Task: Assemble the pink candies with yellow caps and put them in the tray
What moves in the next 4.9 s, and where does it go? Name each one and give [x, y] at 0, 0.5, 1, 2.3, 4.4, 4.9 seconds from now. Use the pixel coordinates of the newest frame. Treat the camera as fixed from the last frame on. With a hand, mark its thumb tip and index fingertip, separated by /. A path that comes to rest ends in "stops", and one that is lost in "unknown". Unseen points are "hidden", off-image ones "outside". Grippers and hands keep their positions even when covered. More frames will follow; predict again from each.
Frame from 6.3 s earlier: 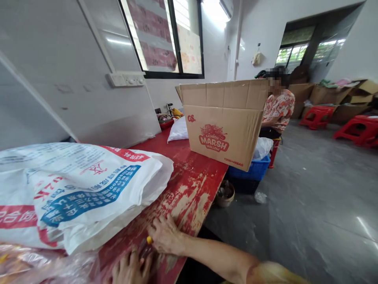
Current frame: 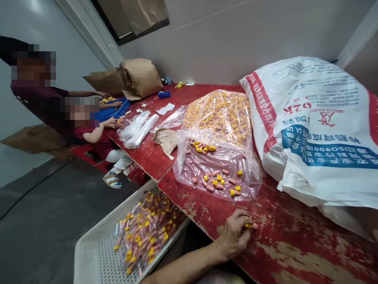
pink candy with yellow cap: [251, 226] [263, 219] [275, 233] [262, 227] [269, 213] [269, 213]
left hand: [248, 231]/[256, 228] [263, 223]/[257, 213] [274, 234]/[266, 224] [262, 229]/[268, 234] [196, 162]/[198, 162] [245, 210]/[243, 203]

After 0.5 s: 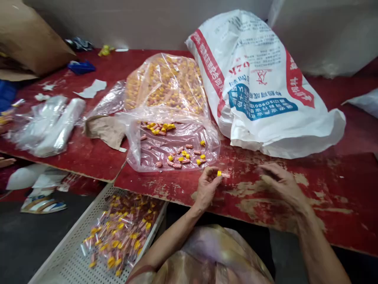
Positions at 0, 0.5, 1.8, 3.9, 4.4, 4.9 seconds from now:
pink candy with yellow cap: [223, 174] [232, 181] [224, 181] [225, 168] stops
pink candy with yellow cap: hidden hidden hidden hidden [204, 174] [221, 185]
left hand: [224, 177]/[219, 172] [232, 182]/[227, 177] [225, 183]/[229, 184] [156, 146]/[158, 146] [206, 173]/[206, 168] [218, 184]/[226, 181]
right hand: [266, 173]/[262, 165] [246, 190]/[241, 180] [229, 187]/[227, 180] unknown

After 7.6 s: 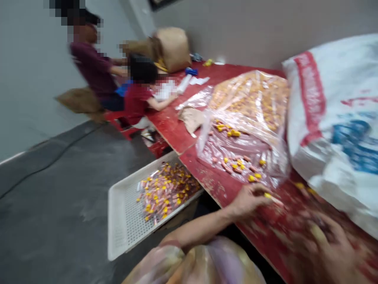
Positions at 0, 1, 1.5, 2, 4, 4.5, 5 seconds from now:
pink candy with yellow cap: [272, 199] [282, 200] [300, 203] stops
pink candy with yellow cap: hidden hidden hidden [262, 188] hidden hidden [283, 202]
pink candy with yellow cap: hidden hidden hidden hidden [194, 135] [242, 166] [264, 188]
left hand: [280, 206]/[276, 201] [250, 153]/[251, 156] [228, 131]/[226, 132] [265, 184]/[263, 177] [199, 133]/[196, 134] [242, 167]/[238, 164] [267, 190]/[263, 183]
right hand: [308, 220]/[312, 215] [280, 213]/[283, 205] unknown

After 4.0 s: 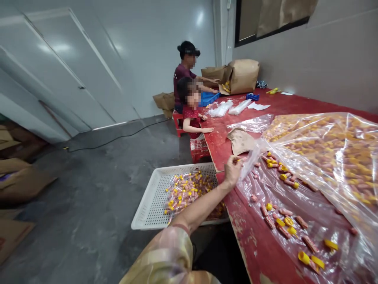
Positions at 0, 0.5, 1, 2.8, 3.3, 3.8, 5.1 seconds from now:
pink candy with yellow cap: [239, 159] [292, 225] [322, 280] outside stops
pink candy with yellow cap: hidden hidden hidden [330, 247] outside outside outside
left hand: [247, 161]/[243, 161] [298, 232]/[288, 221] outside/[329, 275] [315, 245]/[317, 239] outside outside [284, 189]/[287, 188]

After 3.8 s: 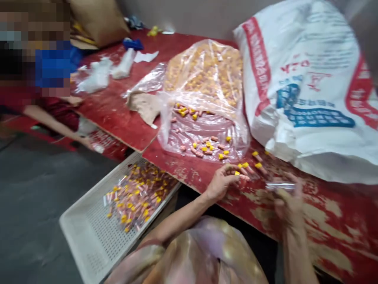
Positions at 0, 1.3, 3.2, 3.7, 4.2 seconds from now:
pink candy with yellow cap: [241, 175] [235, 176] [232, 181] stops
pink candy with yellow cap: hidden hidden [209, 141] [211, 161] [235, 178]
left hand: [243, 177]/[241, 171] [196, 128]/[198, 125] [211, 144]/[206, 141] [215, 163]/[211, 157] [235, 178]/[235, 173]
right hand: [273, 186]/[277, 178] [238, 183]/[237, 176] unknown

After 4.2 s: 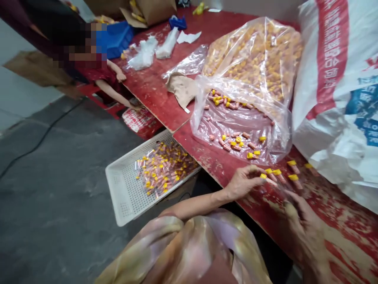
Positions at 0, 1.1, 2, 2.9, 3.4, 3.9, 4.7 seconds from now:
pink candy with yellow cap: [311, 169] [311, 169] hidden [312, 169] [288, 158] hidden hidden
pink candy with yellow cap: [294, 167] [294, 167] [294, 167] [294, 167] [277, 164] hidden hidden
pink candy with yellow cap: [267, 179] [253, 175] [279, 174] [267, 180] [263, 187] hidden hidden
left hand: [269, 180]/[267, 175] [254, 177]/[259, 166] [271, 193]/[279, 182] [267, 196]/[274, 196] [263, 206]/[267, 207] [261, 178]/[257, 170] unknown

